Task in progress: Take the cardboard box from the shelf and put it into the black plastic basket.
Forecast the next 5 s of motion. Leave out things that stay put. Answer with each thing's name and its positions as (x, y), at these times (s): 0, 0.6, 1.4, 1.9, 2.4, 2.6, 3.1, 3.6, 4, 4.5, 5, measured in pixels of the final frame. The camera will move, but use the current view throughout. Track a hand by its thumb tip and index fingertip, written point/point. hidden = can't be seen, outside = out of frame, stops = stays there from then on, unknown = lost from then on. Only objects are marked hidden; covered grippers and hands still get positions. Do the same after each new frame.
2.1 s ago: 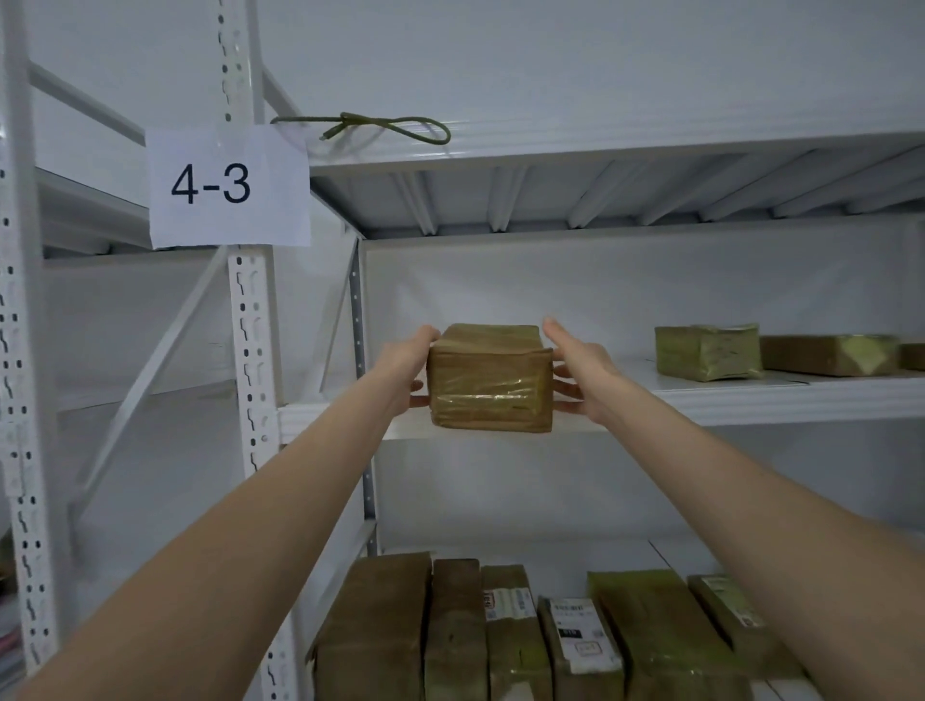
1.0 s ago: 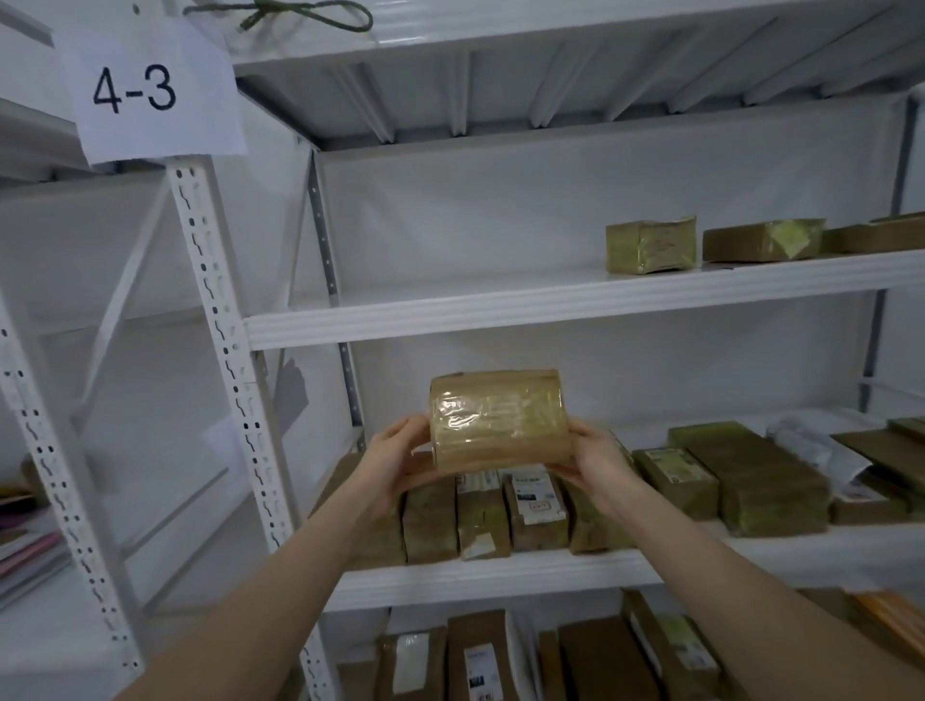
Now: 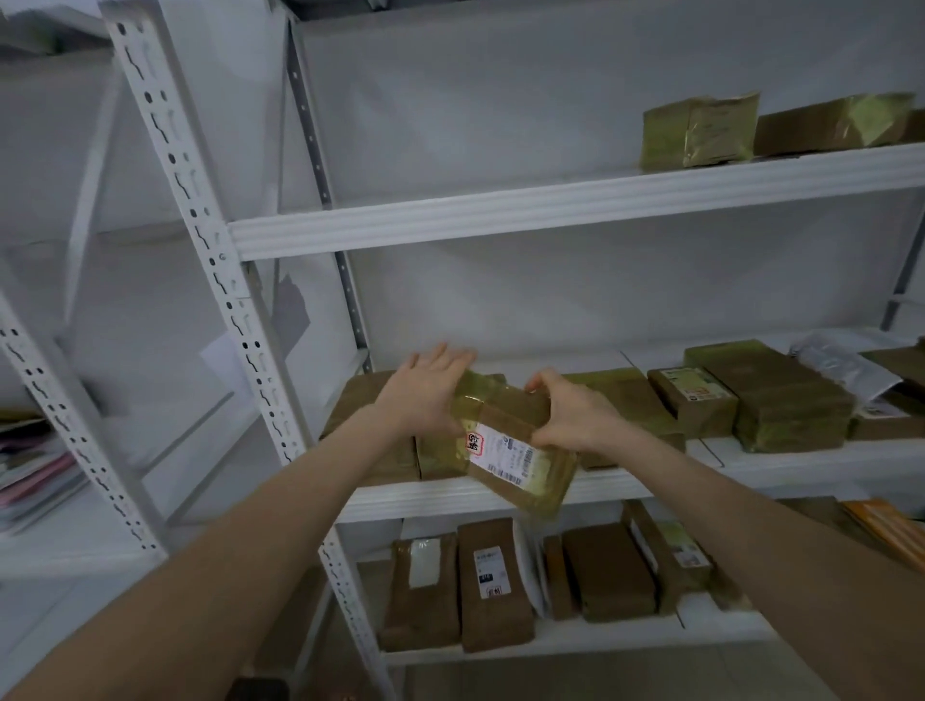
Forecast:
cardboard box wrapped in yellow tape: (509, 442) (491, 443) (330, 558) outside outside outside outside outside outside outside hidden
left hand: (470, 428)/(473, 345) (457, 465)/(438, 465) (294, 597)/(296, 568) outside outside outside outside outside outside (277, 677)/(276, 643) (477, 565)/(484, 525)
right hand: (531, 445)/(523, 391) (511, 461)/(540, 433) (375, 564)/(375, 507) (137, 700)/(138, 645) outside outside outside outside outside (313, 652)/(313, 610) (524, 558)/(527, 521)

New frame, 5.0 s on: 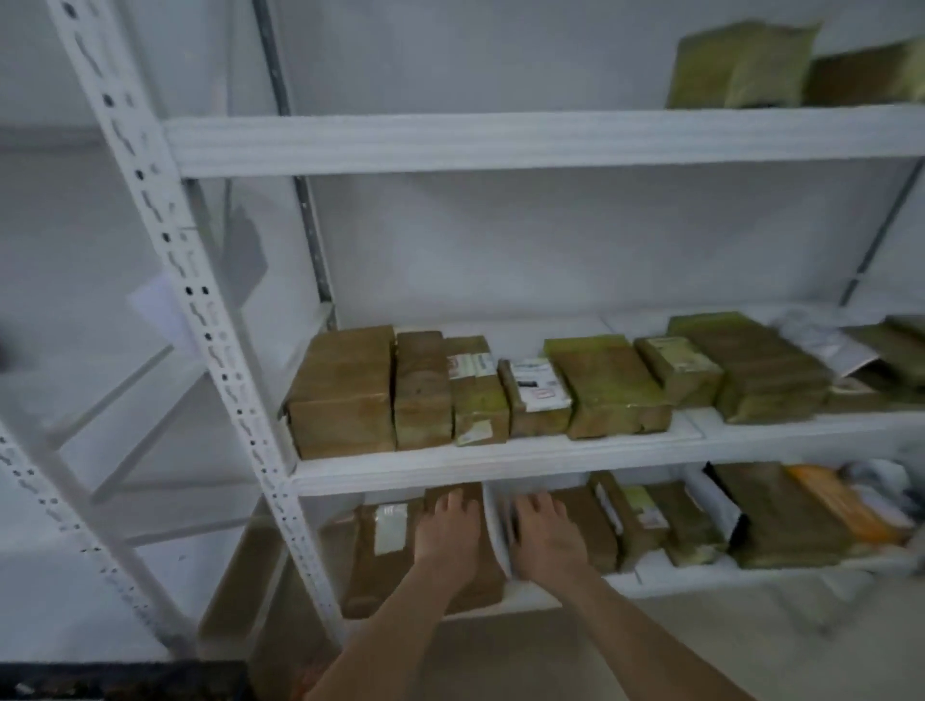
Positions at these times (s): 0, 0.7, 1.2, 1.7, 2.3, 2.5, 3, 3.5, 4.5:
cardboard box with blue-cornered label: (911, 328) (911, 328) (911, 328) (911, 328) (911, 328) outside outside outside outside
left hand: (464, 542)/(470, 499) (794, 446)/(789, 410) outside outside outside outside outside outside outside
right hand: (515, 534)/(516, 495) (849, 455)/(849, 419) outside outside outside outside outside outside outside

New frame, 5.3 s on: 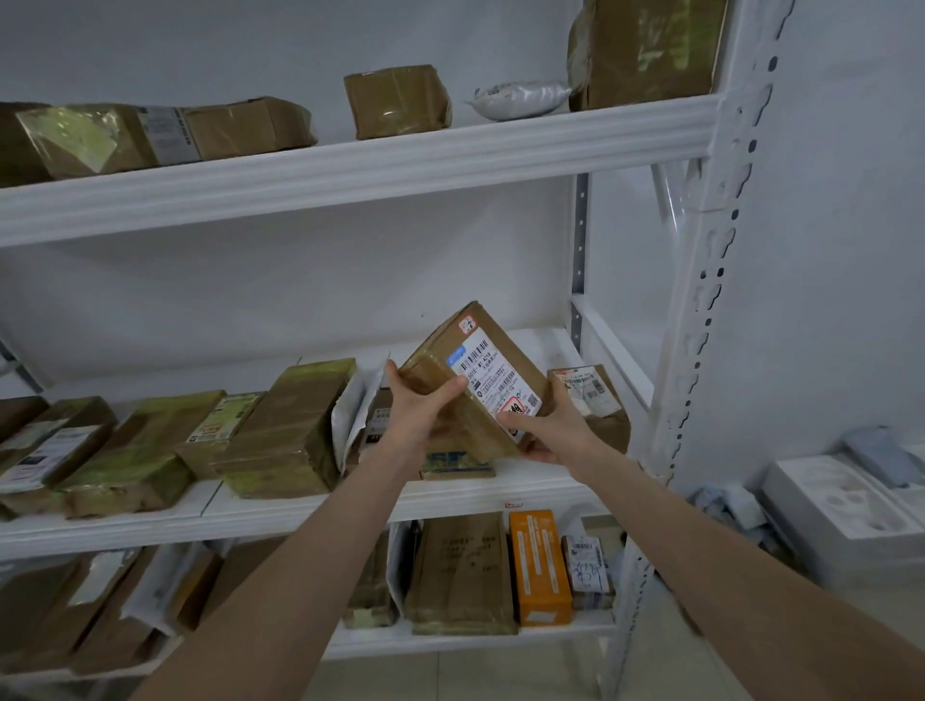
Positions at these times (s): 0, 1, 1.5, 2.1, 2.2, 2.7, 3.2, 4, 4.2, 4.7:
cardboard box with blue-cornered label: (474, 380) (331, 471) (65, 625) outside outside outside outside outside outside hidden
left hand: (473, 380)/(395, 361) (304, 510)/(299, 478) (42, 682)/(38, 645) outside outside outside outside outside outside outside
right hand: (495, 420)/(536, 379) (359, 482)/(387, 470) (115, 616)/(141, 577) outside outside outside outside outside outside outside

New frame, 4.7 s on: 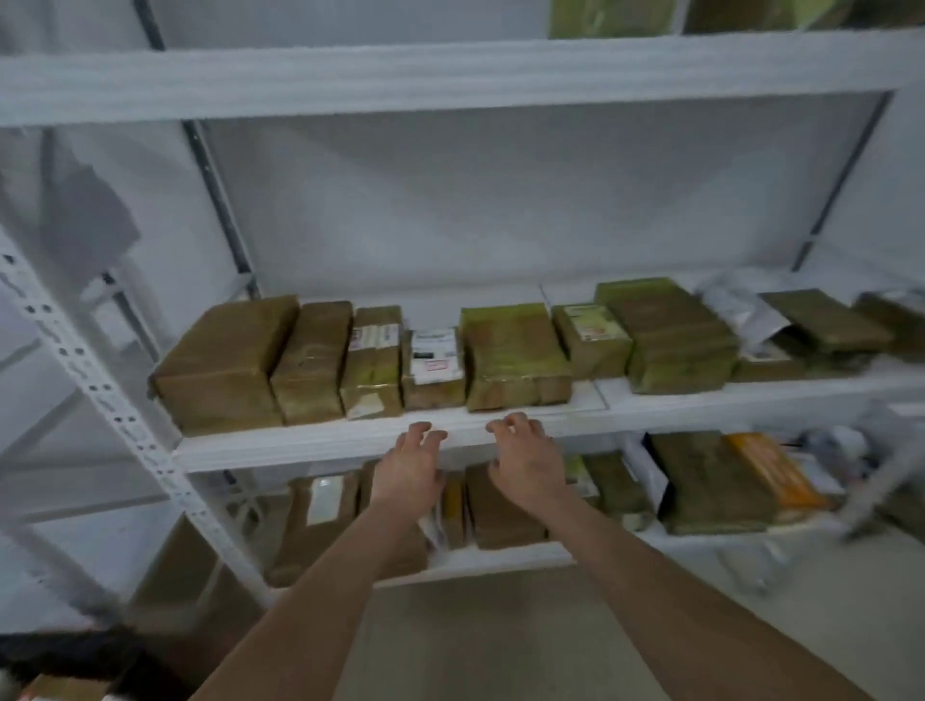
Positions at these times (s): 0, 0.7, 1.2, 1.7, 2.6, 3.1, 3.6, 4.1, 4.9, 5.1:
cardboard box with blue handwriting: (824, 325) (824, 325) (824, 325) (897, 286) (890, 278) (909, 277) (872, 275) (913, 275) (905, 260) (860, 297)
left hand: (434, 473)/(441, 430) (804, 356)/(814, 329) (829, 327)/(799, 316) (884, 293)/(855, 268) (867, 267)/(844, 269) (890, 265)/(800, 261) (840, 268)/(763, 265) (870, 284)/(827, 278) (808, 281)/(777, 279) (756, 317)/(726, 316)
right hand: (493, 455)/(487, 421) (817, 379)/(823, 360) (857, 326)/(872, 324) (915, 325)/(911, 298) (922, 302)/(903, 280) outside/(901, 278) (910, 300)/(897, 303) (901, 299)/(887, 284) (866, 261)/(857, 258) (815, 295)/(796, 291)

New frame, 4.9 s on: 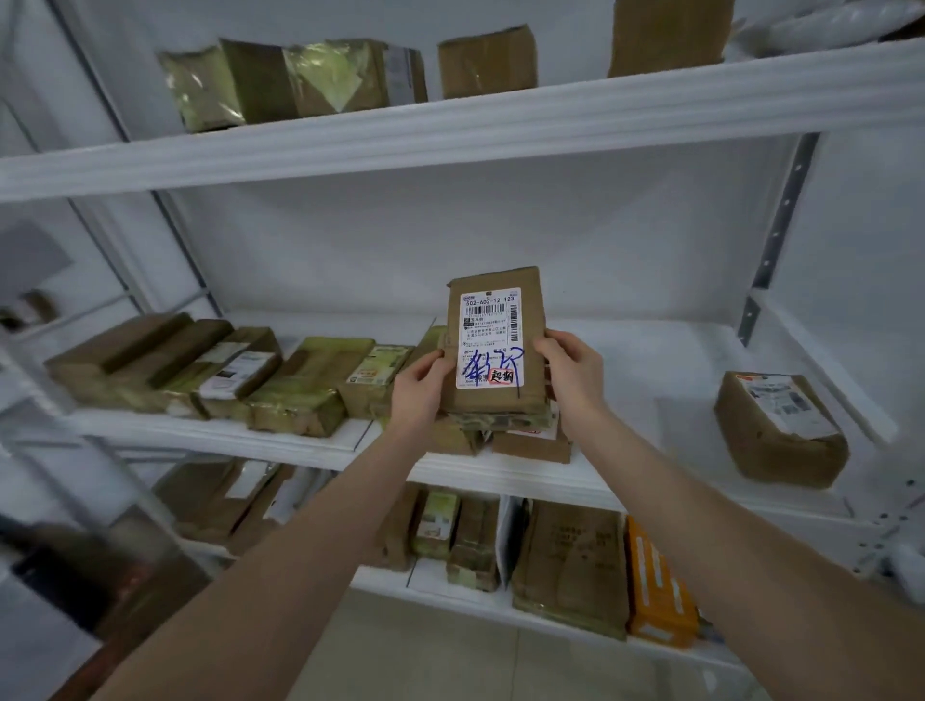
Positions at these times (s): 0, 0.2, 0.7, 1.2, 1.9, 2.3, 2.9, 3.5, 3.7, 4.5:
cardboard box with blue handwriting: (494, 347) (417, 379) (161, 473) outside outside outside outside stops
left hand: (451, 354)/(444, 348) (369, 385)/(364, 379) (104, 493)/(105, 483) outside outside outside outside (42, 516)/(64, 489) (106, 500)/(135, 471) (407, 463)/(433, 429)
right hand: (535, 340)/(531, 334) (452, 371)/(453, 363) (199, 450)/(201, 453) (23, 516)/(13, 527) outside outside outside (73, 514)/(93, 490) (134, 502)/(157, 480) (442, 502)/(473, 475)

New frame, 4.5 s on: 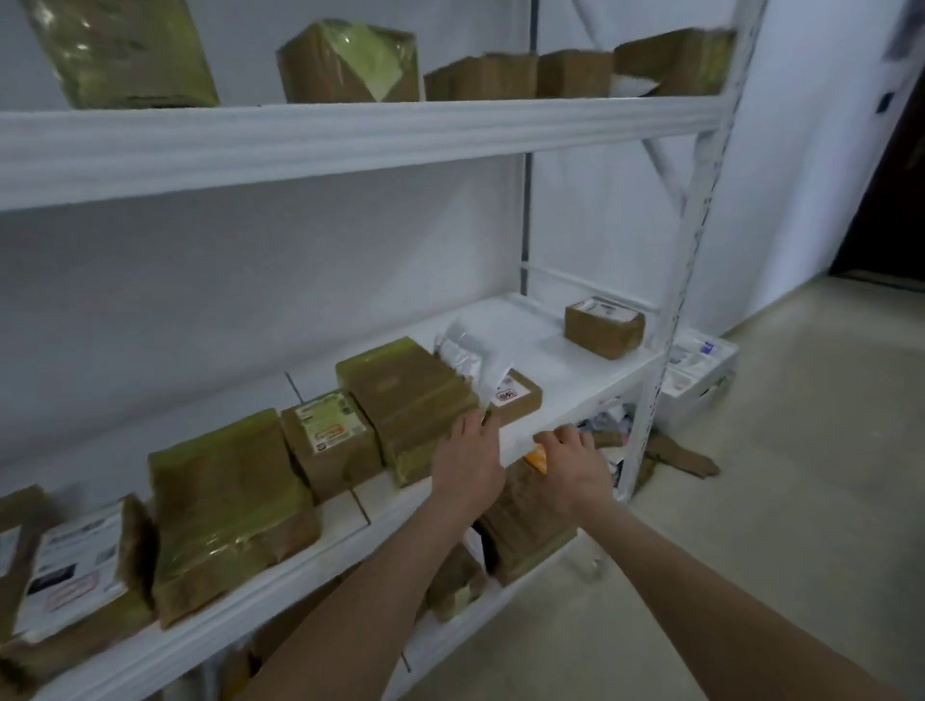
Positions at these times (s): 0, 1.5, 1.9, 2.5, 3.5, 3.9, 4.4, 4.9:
flat cardboard box with 010 label: (513, 395) (503, 363) (545, 302) (540, 300) (369, 466) outside outside hidden
left hand: (495, 458)/(496, 415) (467, 370)/(447, 356) (518, 359)/(498, 356) (532, 324)/(508, 309) (371, 523)/(338, 519) outside outside unknown
right hand: (536, 469)/(537, 435) (515, 363)/(522, 374) (567, 317)/(566, 326) (569, 322)/(561, 320) (427, 462)/(420, 464) outside outside unknown

